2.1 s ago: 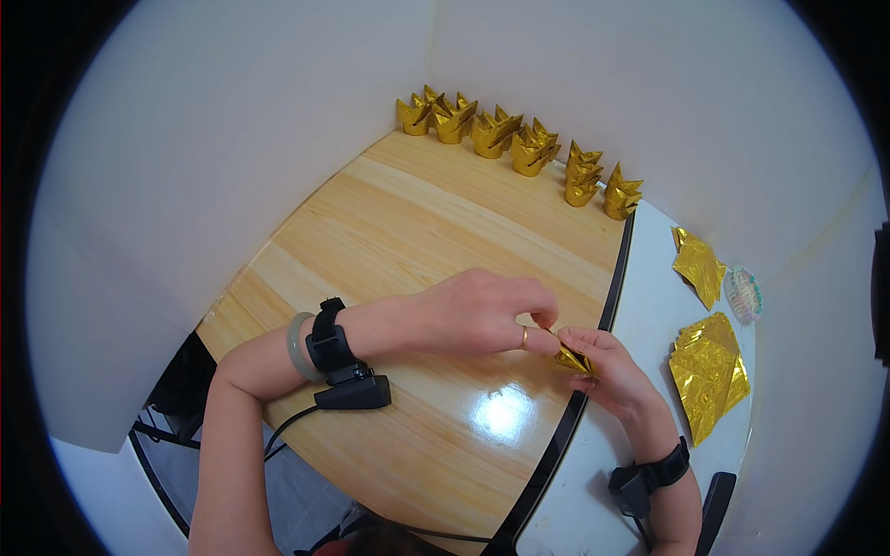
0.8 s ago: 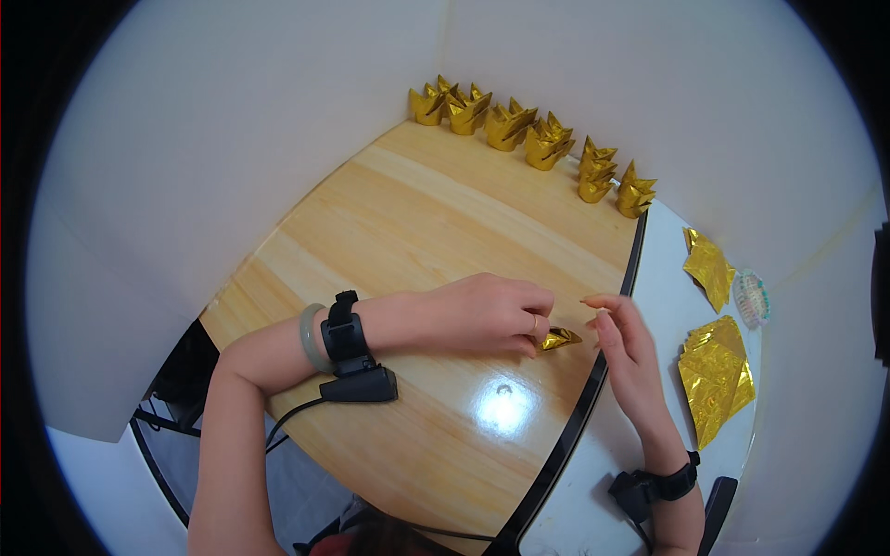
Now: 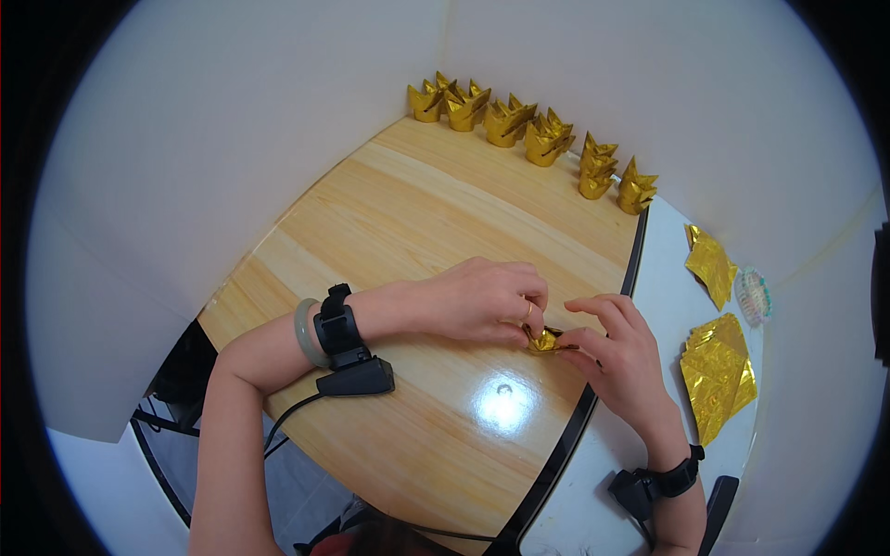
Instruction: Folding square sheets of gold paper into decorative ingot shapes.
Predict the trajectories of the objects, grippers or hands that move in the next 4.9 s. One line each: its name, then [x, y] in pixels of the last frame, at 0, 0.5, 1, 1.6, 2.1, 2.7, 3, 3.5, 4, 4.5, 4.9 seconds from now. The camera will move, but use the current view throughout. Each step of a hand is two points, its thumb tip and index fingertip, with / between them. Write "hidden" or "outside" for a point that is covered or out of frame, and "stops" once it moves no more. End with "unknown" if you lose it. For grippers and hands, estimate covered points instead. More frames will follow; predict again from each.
gold paper ingot: [547, 341] [546, 341] [547, 340] [633, 184] [599, 162] [597, 153] [602, 155] [603, 169] [593, 167] [594, 181] [596, 190]
gold paper ingot: [594, 183] [594, 183] [594, 183] [594, 183] [594, 183] [594, 183] [574, 180] [584, 186] [594, 193] [590, 167] [595, 170]
left hand: [520, 344]/[530, 336] [523, 344]/[531, 337] [521, 347]/[527, 336] [520, 298]/[527, 288] [522, 313]/[528, 305] [528, 283]/[532, 267] [579, 209]/[561, 173] [579, 202]/[581, 178] [583, 208]/[583, 180] [587, 208]/[576, 166] [586, 207]/[577, 167]
right hand: [571, 358]/[572, 345] [570, 364]/[572, 347] [577, 358]/[576, 345] [667, 198]/[663, 189] [622, 172]/[619, 166] [627, 156]/[628, 152] [636, 161]/[636, 158] [636, 177]/[634, 173] [617, 172]/[615, 169] [615, 181]/[617, 178] [632, 177]/[629, 166]

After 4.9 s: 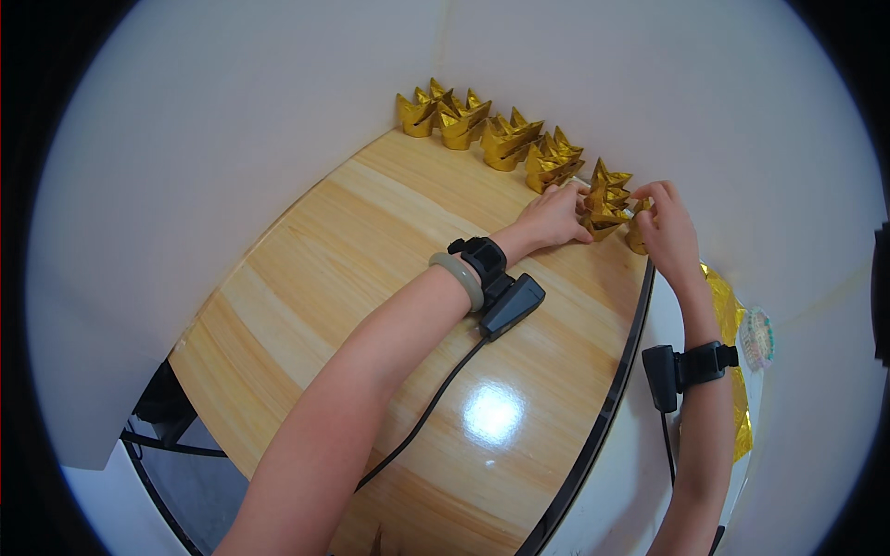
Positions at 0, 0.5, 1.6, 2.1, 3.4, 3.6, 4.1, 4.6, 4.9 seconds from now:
gold paper sheet / ingot: [741, 414] [741, 414] [717, 419] [721, 417] [547, 389] [546, 388] [556, 341] stops
left hand: [590, 241]/[583, 194] [563, 247]/[566, 213] [581, 255]/[590, 226] [583, 274]/[587, 271] [514, 351]/[537, 353] [519, 338]/[547, 336] [531, 283]/[546, 265] [525, 370]/[564, 339] [523, 377]/[561, 362]
right hand: [644, 213]/[641, 200] [723, 353]/[724, 345] [687, 458]/[712, 434] [691, 447]/[693, 451] [596, 447]/[598, 378] [580, 453]/[586, 376] [583, 363]/[611, 309] [527, 415]/[573, 332] [582, 383]/[616, 322]

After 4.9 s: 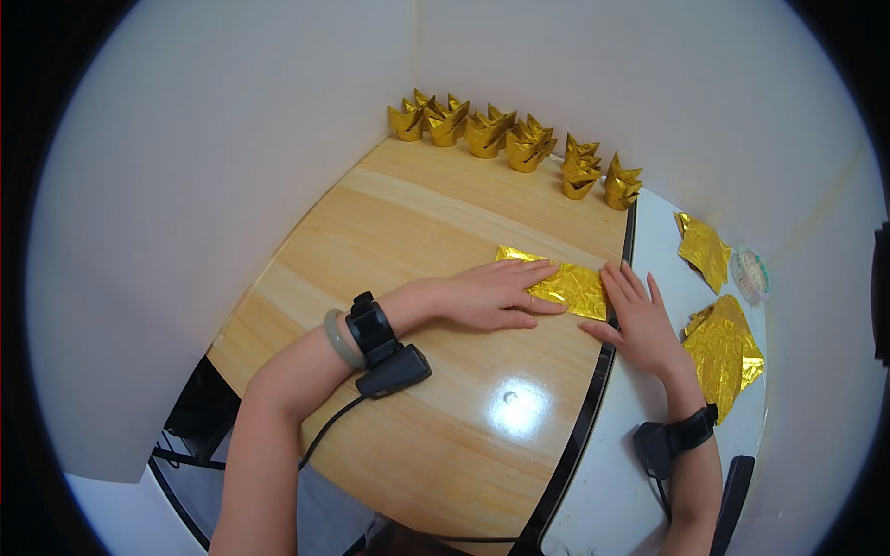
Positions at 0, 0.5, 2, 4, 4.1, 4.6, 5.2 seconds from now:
gold paper sheet / ingot: [558, 285] [549, 293] [543, 308] [560, 295] [546, 308] [543, 305] [548, 314]
left hand: [531, 325]/[562, 309] [522, 315]/[530, 304] [514, 306]/[517, 292] [522, 297]/[527, 286] [512, 304]/[520, 296] [513, 311]/[543, 292] [509, 327]/[534, 298]
right hand: [585, 325]/[605, 269] [590, 321]/[585, 302] [515, 421]/[516, 335] [589, 314]/[592, 303] [590, 320]/[588, 313] [528, 382]/[554, 297] [595, 330]/[621, 281]

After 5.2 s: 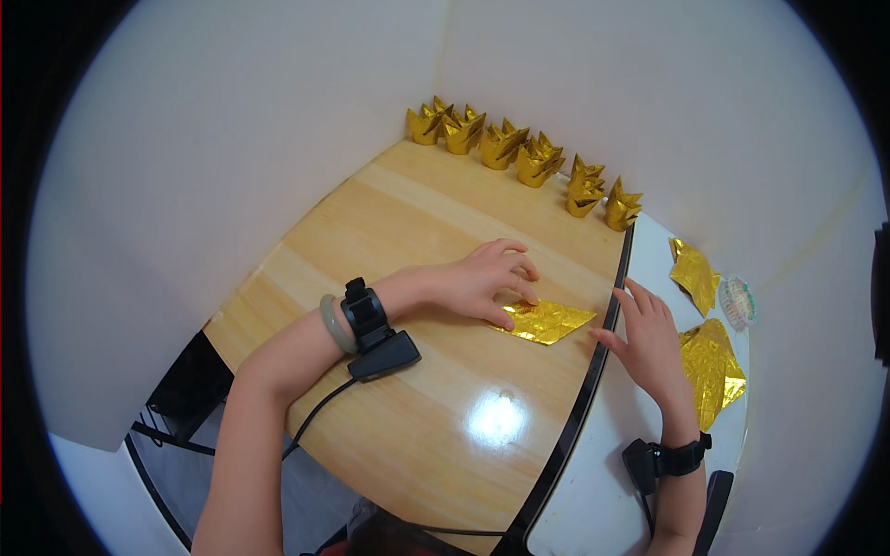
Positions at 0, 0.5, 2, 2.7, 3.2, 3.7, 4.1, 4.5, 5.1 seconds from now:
gold paper sheet / ingot: [545, 321] [527, 346] [530, 336] [545, 347] [532, 339] stops
left hand: [507, 331]/[533, 305] [491, 372]/[515, 335] [516, 325]/[520, 316] [516, 329]/[539, 339] [527, 328]/[532, 320] [525, 319]/[525, 313] [518, 320]/[531, 317] [523, 323]/[532, 318] [535, 332]/[537, 321]
right hand: [589, 340]/[616, 296] [546, 372]/[554, 343] [514, 390]/[534, 325] [578, 369]/[580, 337] [564, 356]/[556, 328] [548, 353]/[547, 330] [560, 347]/[559, 326] [557, 353]/[554, 341] [544, 350]/[562, 318]

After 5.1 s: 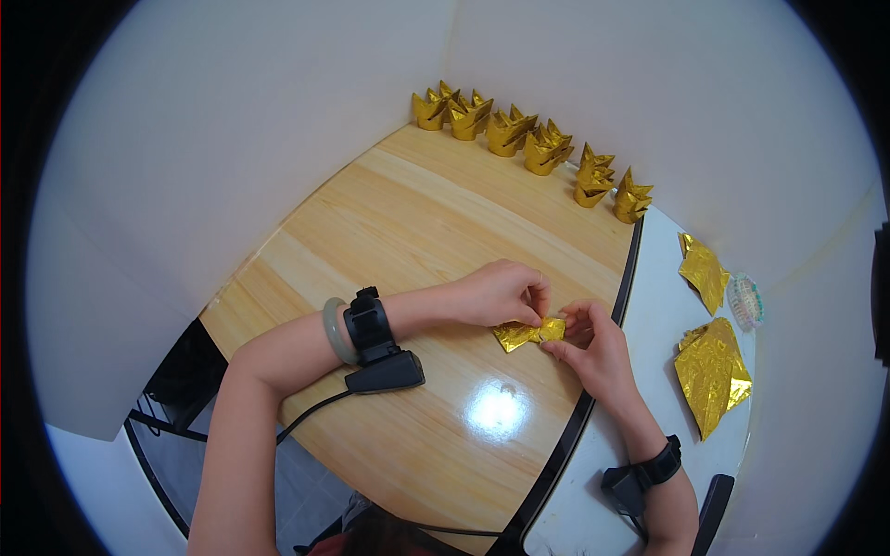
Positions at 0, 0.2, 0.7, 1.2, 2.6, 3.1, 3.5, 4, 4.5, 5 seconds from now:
gold paper sheet / ingot: [533, 332] [534, 341] [540, 341] [545, 342] [533, 340] [554, 331] [560, 309] [564, 310] [577, 306] [579, 316]
left hand: [537, 326]/[540, 314] [546, 328]/[553, 313] [522, 326]/[528, 327] [510, 348]/[526, 332] [527, 335]/[534, 324] [551, 327]/[559, 312] [552, 304]/[551, 295] [558, 309]/[565, 299] [562, 288]/[566, 285] [563, 292]/[571, 287]
right hand: [547, 344]/[566, 311] [555, 330]/[581, 291] [579, 343]/[565, 331] [586, 346]/[585, 326] [552, 345]/[566, 320] [573, 317]/[574, 320] [574, 315]/[570, 329] [571, 318]/[573, 327] [610, 292]/[581, 291] [595, 303]/[570, 297]

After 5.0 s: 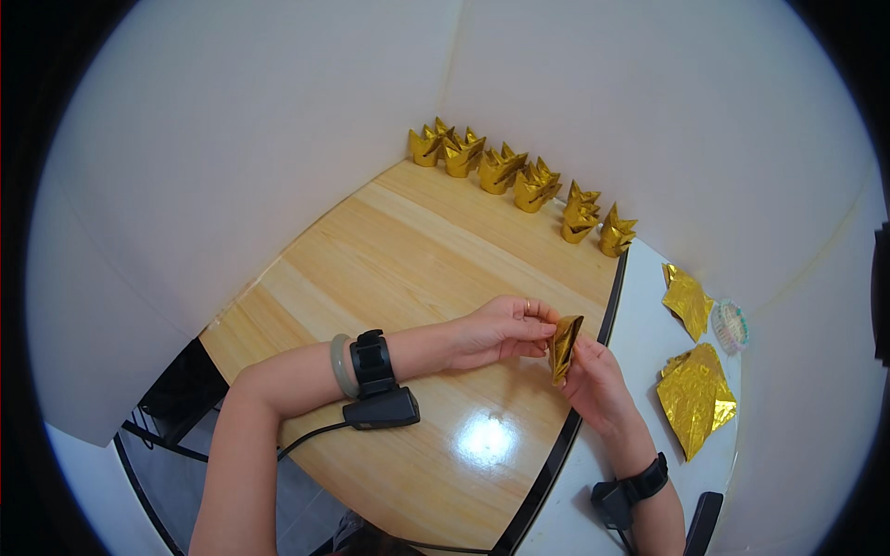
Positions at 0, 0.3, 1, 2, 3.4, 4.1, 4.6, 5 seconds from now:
gold paper sheet / ingot: [565, 347] [567, 344] [551, 370] [560, 355] [608, 249] stops
gold paper sheet: [695, 396] [695, 396] [695, 396] [695, 396] [695, 396] [695, 396] [702, 390] [726, 383]
left hand: [549, 325]/[557, 321] [541, 324]/[545, 318] [525, 367]/[533, 360] [534, 349]/[547, 328] [515, 353]/[524, 334] [517, 355]/[526, 335] [512, 352]/[522, 334] [510, 350]/[522, 331]
right hand: [580, 335]/[556, 330] [592, 329]/[565, 335] [568, 348]/[565, 346] [591, 365]/[589, 358] [631, 263]/[627, 256] [627, 259]/[628, 258] [674, 408]/[699, 394] [686, 420]/[694, 416]

